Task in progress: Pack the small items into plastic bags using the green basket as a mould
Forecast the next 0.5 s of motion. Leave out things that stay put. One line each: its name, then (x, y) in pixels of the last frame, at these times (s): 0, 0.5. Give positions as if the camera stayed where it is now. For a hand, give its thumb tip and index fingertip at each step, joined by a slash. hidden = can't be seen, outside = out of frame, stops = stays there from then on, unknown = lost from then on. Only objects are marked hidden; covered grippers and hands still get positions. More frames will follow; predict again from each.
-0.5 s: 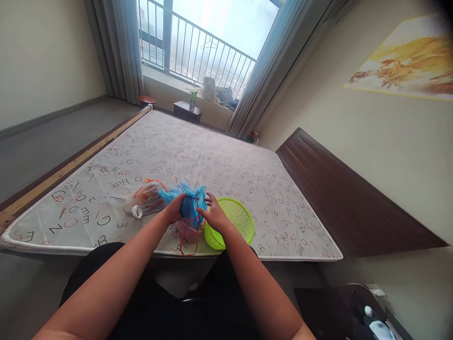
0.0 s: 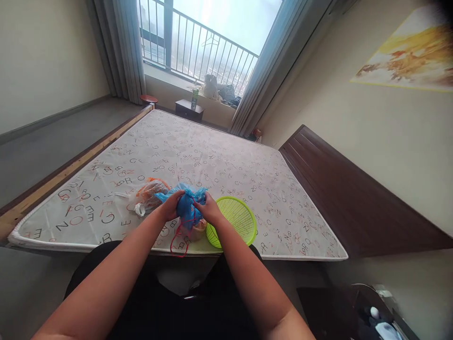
blue plastic bag: (187, 202) (198, 197)
left hand: (187, 191)/(193, 194) (171, 178)/(179, 187)
right hand: (194, 203)/(197, 198) (229, 190)/(228, 186)

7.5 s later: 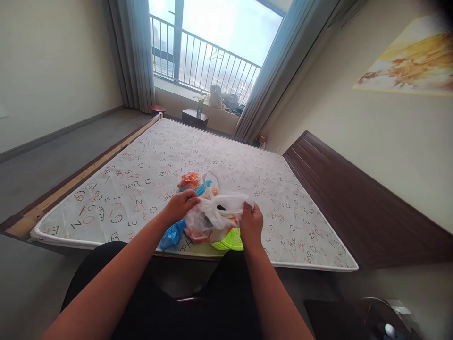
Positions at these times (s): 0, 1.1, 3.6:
blue plastic bag: (173, 234) (173, 234) (174, 216)
white plastic bag with orange print: (214, 212) (196, 212) (142, 219)
left hand: (197, 198)/(194, 202) (184, 194)/(179, 202) (133, 194)/(131, 192)
right hand: (249, 201)/(244, 207) (199, 219)/(203, 202) (178, 220)/(185, 201)

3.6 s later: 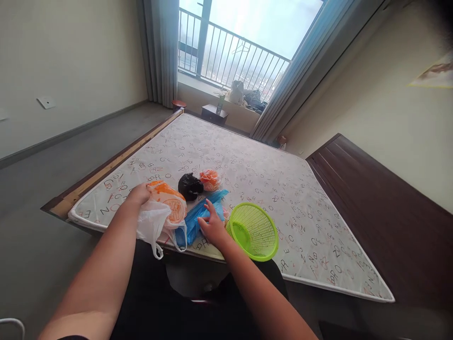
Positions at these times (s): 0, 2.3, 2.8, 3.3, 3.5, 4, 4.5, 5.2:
blue plastic bag: (198, 217) (206, 217) (210, 213) (204, 220) (210, 222) (217, 236) (220, 241) (219, 233)
white plastic bag with orange print: (162, 212) (155, 205) stops
left hand: (156, 187)/(154, 185) (191, 216)/(188, 213) (201, 232)/(201, 227) (195, 216)/(196, 209) (202, 214)/(197, 205) (208, 228)/(205, 219) (206, 223)/(206, 216) (217, 255)/(214, 250)
right hand: (199, 220)/(206, 200) (269, 290)/(266, 274) (269, 288)/(265, 275) (268, 286)/(264, 275) (267, 287)/(262, 274) (223, 273)/(219, 257) (224, 252)/(225, 254) (230, 250)/(225, 244)

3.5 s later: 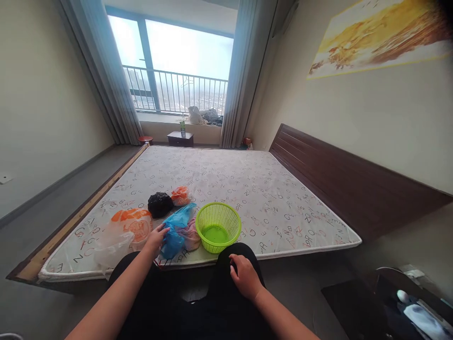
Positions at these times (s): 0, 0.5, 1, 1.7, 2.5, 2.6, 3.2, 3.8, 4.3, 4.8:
blue plastic bag: (176, 230) (182, 240) (186, 243) (183, 236) (185, 246) (187, 245) (184, 248) (182, 254) (184, 253) (182, 259)
left hand: (170, 227)/(167, 222) (177, 236)/(177, 231) (173, 233)/(176, 228) (189, 258)/(189, 255) (183, 241)/(183, 243) (187, 259)/(186, 251) (169, 237)/(169, 238) (183, 255)/(188, 246) (167, 243)/(167, 235) (168, 232)/(174, 237)
right hand: (235, 267)/(229, 258) (198, 271)/(192, 258) (199, 254)/(200, 255) (199, 248)/(197, 246) (205, 250)/(202, 253) unknown

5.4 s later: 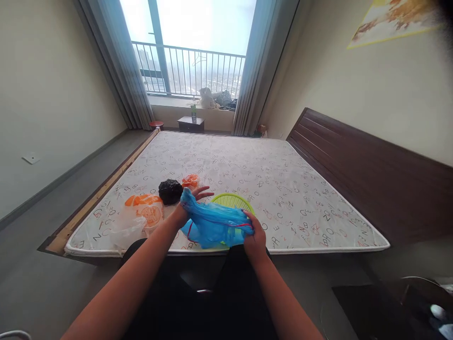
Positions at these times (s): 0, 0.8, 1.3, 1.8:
blue plastic bag: (214, 224) (238, 224) (232, 221) (224, 233)
left hand: (199, 194)/(209, 189) (235, 227)/(231, 230) (208, 203)/(208, 205) (201, 231)/(200, 233)
right hand: (246, 229)/(243, 213) (248, 224)/(245, 224) unknown

